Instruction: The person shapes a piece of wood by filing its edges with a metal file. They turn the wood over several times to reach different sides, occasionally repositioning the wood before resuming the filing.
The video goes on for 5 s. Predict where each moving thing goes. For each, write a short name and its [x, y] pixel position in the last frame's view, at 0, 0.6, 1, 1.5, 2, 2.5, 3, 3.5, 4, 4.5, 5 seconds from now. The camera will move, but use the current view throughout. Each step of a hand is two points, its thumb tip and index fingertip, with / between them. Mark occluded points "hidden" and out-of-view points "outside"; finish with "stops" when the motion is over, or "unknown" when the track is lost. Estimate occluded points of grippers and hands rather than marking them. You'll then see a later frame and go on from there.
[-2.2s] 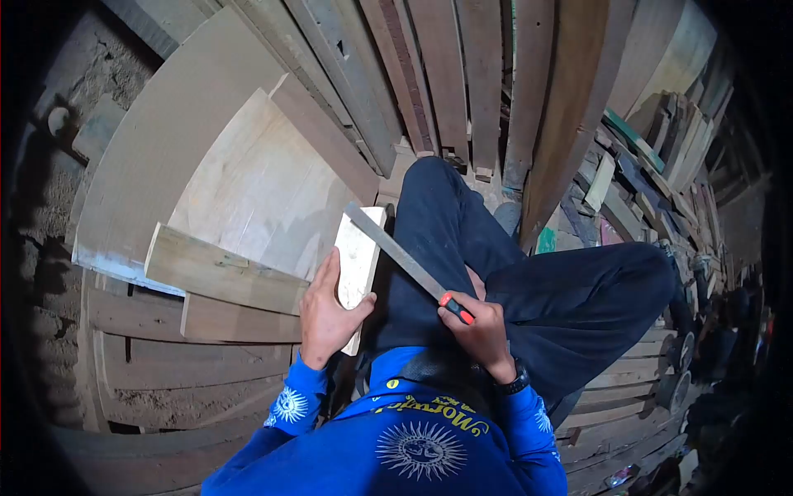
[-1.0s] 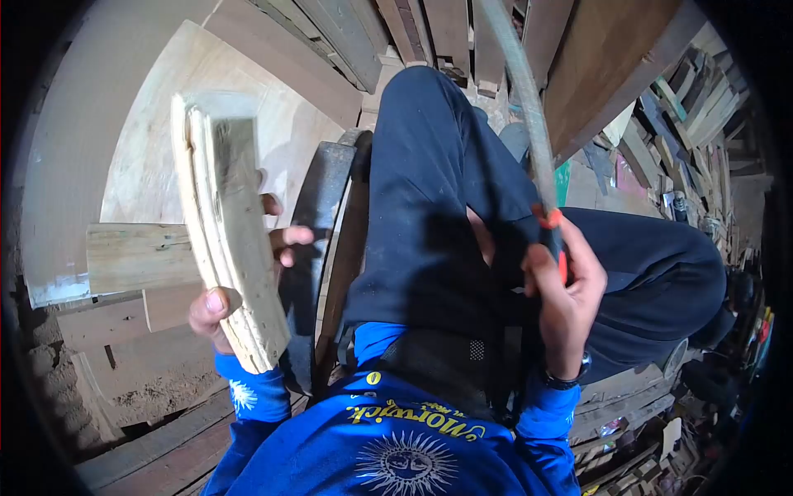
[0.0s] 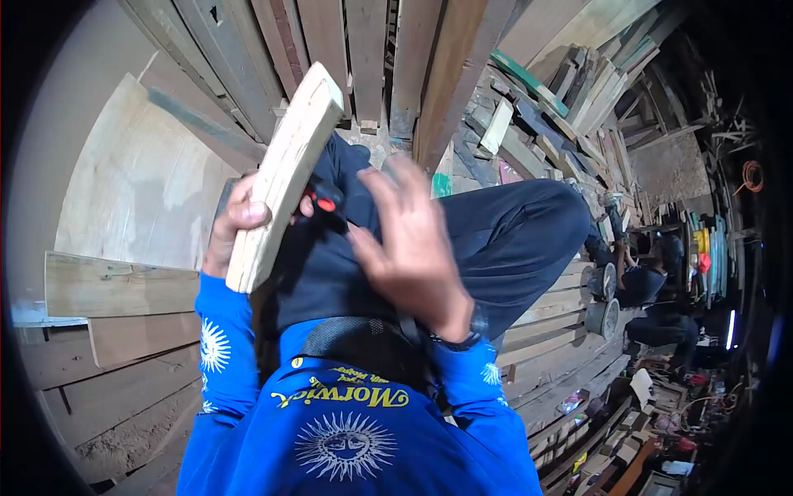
small pale wooden block: [283, 176] [219, 169] [189, 170] [183, 175] [168, 180] [160, 189] [181, 183] [261, 199] [206, 229] [202, 242] [203, 244]
metal file with red and black handle: [242, 146] [180, 160] [152, 168] [145, 173] [139, 175] [146, 179] [146, 178] [194, 157] [271, 134] [240, 172] [244, 203]
left hand: [254, 204]/[303, 167] [193, 196]/[238, 161] [169, 200]/[211, 155] [159, 212]/[207, 152] [143, 222]/[187, 141] [138, 229]/[167, 138] [159, 220]/[208, 165] [260, 231]/[267, 161] [223, 257]/[183, 192] [224, 253]/[173, 219] [211, 265]/[180, 222]
right hand: [368, 224]/[384, 165] [358, 246]/[352, 223] [296, 270]/[285, 239] [388, 93]/[389, 76] [386, 123]/[385, 109] [339, 21]/outside [325, 154]/[329, 125] [259, 206]/[250, 165] [316, 183]/[317, 149] [304, 199]/[271, 212] [292, 233]/[285, 210]

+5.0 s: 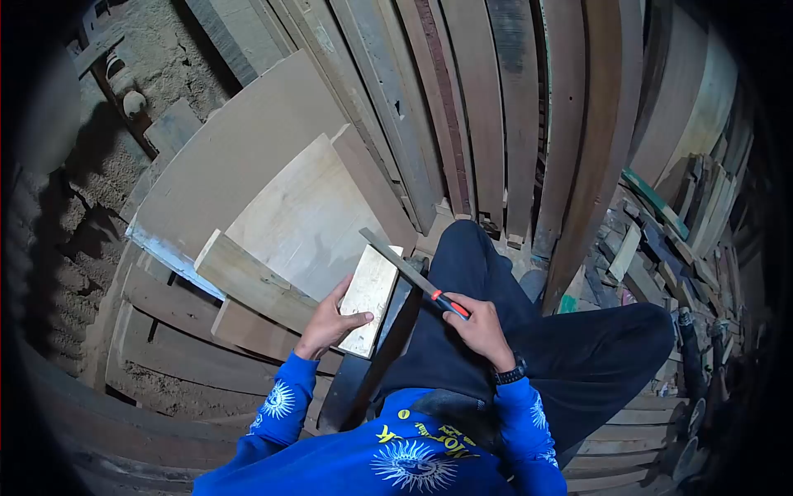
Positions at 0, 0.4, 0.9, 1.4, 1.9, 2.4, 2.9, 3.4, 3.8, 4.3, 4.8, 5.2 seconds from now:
small pale wooden block: [370, 295] [372, 297] [379, 307] [379, 304] [380, 322] [381, 320] stops
metal file with red and black handle: [418, 278] [409, 286] [398, 284] [391, 301] [378, 315] [377, 316] [390, 318] [391, 316] [393, 312] [395, 315] [396, 309] [403, 303]
left hand: [375, 312]/[355, 272] [377, 313]/[355, 270] [378, 327]/[365, 279] [379, 335]/[341, 297] [369, 363]/[344, 312] [371, 363]/[344, 309] [373, 362]/[348, 308] stops
right hand: [448, 311]/[446, 293] [443, 320]/[440, 295] [421, 309]/[414, 295] [423, 323]/[419, 305] [406, 334]/[403, 325] [405, 343]/[401, 331] [418, 345]/[412, 331] [419, 348]/[411, 330] [422, 342]/[416, 327] [419, 347]/[412, 331] [420, 334]/[417, 321] [434, 330]/[428, 314]

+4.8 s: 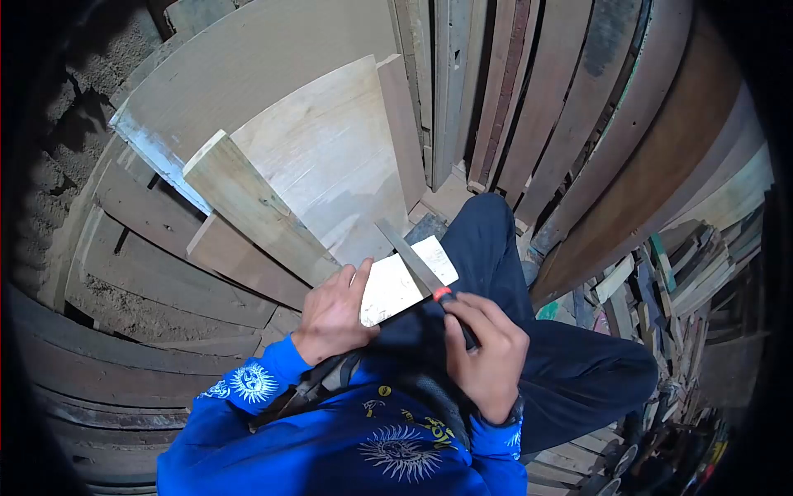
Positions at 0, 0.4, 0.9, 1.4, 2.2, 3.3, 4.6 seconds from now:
right hand: [449, 316]/[449, 301] [468, 317]/[467, 298] [464, 316]/[463, 294] [443, 310]/[442, 287] [453, 322]/[454, 300] [445, 314]/[445, 293] [453, 311]/[454, 292]

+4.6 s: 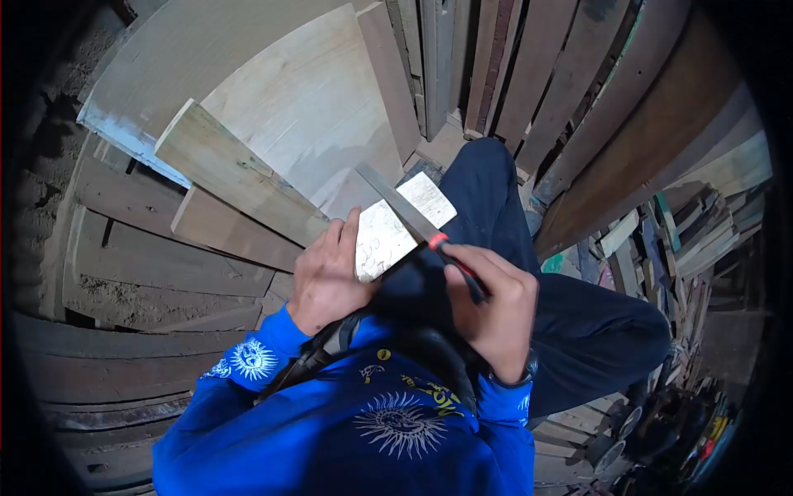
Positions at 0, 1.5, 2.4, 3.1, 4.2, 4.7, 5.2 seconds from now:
small pale wooden block: [393, 231] [394, 230] [390, 220] [444, 160] [383, 233] [361, 226] [370, 232]
metal file with red and black handle: [423, 227] [410, 215] [425, 225] [469, 164] [423, 241] [413, 249] [414, 236]
left hand: [369, 275]/[356, 205] [371, 275]/[356, 203] [375, 267]/[349, 200] [438, 171]/[429, 155] [376, 242]/[387, 217] [354, 231]/[361, 214] [364, 227]/[367, 203]
right hand: [451, 266]/[451, 244] [440, 250]/[440, 230] [461, 271]/[460, 244] [493, 239]/[501, 215] [456, 306]/[455, 288] [448, 310]/[446, 292] [448, 293]/[445, 282]

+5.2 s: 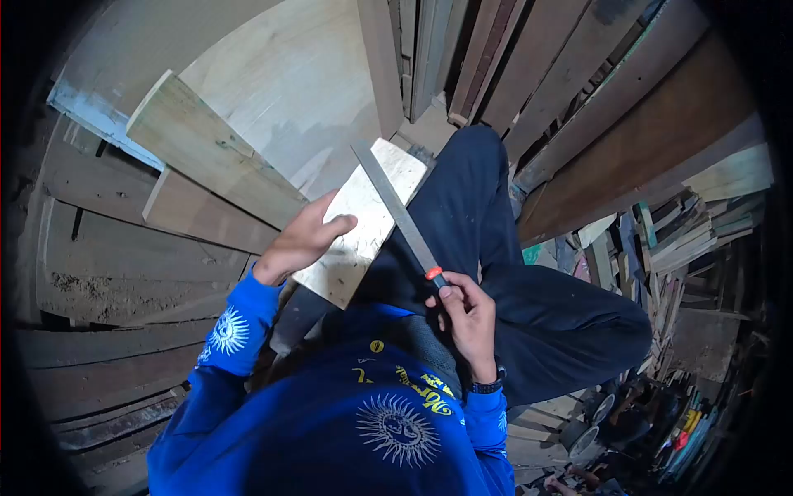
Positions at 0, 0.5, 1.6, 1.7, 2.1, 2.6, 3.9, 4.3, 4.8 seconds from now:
metal file with red and black handle: [406, 226] [403, 231] [396, 266] [399, 264] [399, 245] [409, 232] [393, 219] [375, 197] [391, 200]
left hand: [354, 216]/[356, 188] [375, 230]/[370, 195] [373, 226]/[372, 200] [373, 226]/[372, 199] [370, 226]/[368, 202] [365, 227]/[361, 204] [364, 229]/[371, 204] stops
right hand: [440, 286]/[437, 274] [430, 286]/[422, 284] [403, 333]/[408, 328] [415, 329]/[419, 325] [433, 296]/[423, 284] [440, 279]/[430, 275] [425, 265]/[417, 276] [409, 247]/[401, 259] [418, 245]/[402, 258]

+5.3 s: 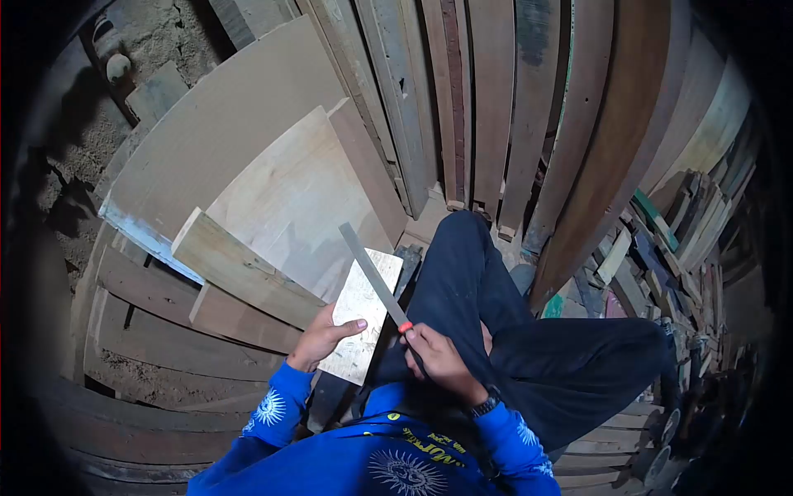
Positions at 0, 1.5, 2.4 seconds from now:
metal file with red and black handle: [385, 296] [403, 326] [405, 331]
right hand: [410, 328]/[404, 342] [417, 360]/[409, 366] [414, 372]/[405, 369]

